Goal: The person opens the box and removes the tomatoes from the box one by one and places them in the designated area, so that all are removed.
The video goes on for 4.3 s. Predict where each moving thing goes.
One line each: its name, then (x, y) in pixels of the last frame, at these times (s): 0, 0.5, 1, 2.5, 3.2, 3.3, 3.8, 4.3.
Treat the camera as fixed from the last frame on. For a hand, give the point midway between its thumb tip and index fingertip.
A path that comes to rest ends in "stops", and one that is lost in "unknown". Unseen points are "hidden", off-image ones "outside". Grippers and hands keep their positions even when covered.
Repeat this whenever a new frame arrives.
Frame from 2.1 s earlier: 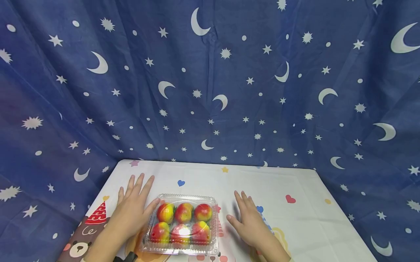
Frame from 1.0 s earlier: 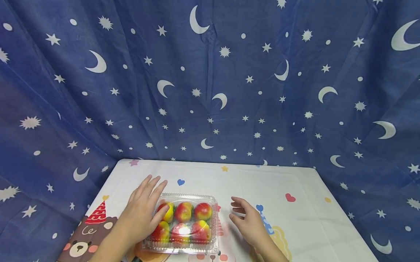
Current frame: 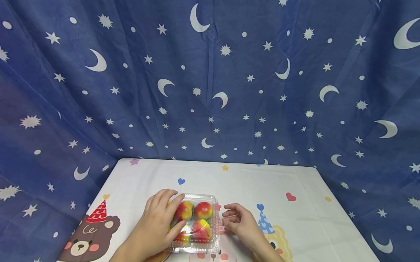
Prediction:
left hand: (184, 209) (189, 214) (197, 223) (206, 242) (207, 244) (208, 245) (207, 247) (208, 250)
right hand: (223, 216) (219, 219) (218, 222) (218, 225) (217, 230) (217, 231) stops

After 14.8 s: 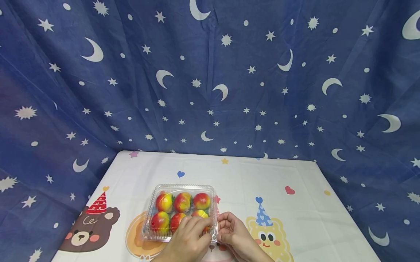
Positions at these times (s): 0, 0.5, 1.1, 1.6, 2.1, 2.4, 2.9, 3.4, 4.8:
left hand: (209, 238) (211, 237) (210, 233) (207, 226) (199, 215) (196, 214) (186, 207) (178, 204) (142, 191)

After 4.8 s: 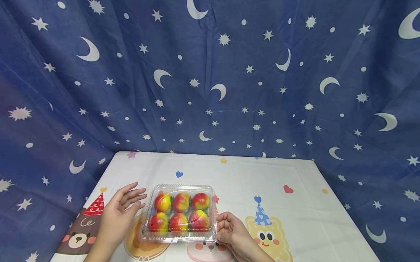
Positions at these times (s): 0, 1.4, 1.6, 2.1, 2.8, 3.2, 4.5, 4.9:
left hand: (140, 192) (142, 206) (142, 209) (143, 215) (143, 221) (143, 221) (146, 215) (147, 214)

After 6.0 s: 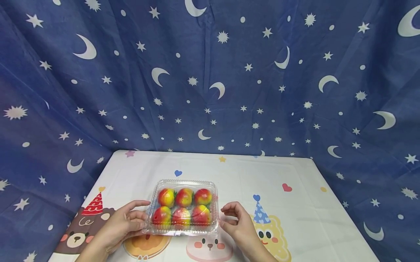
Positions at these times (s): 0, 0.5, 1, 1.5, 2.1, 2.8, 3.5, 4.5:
right hand: (220, 215) (218, 213) (214, 216) (209, 220) (203, 223) (194, 223) (187, 228) (176, 229)

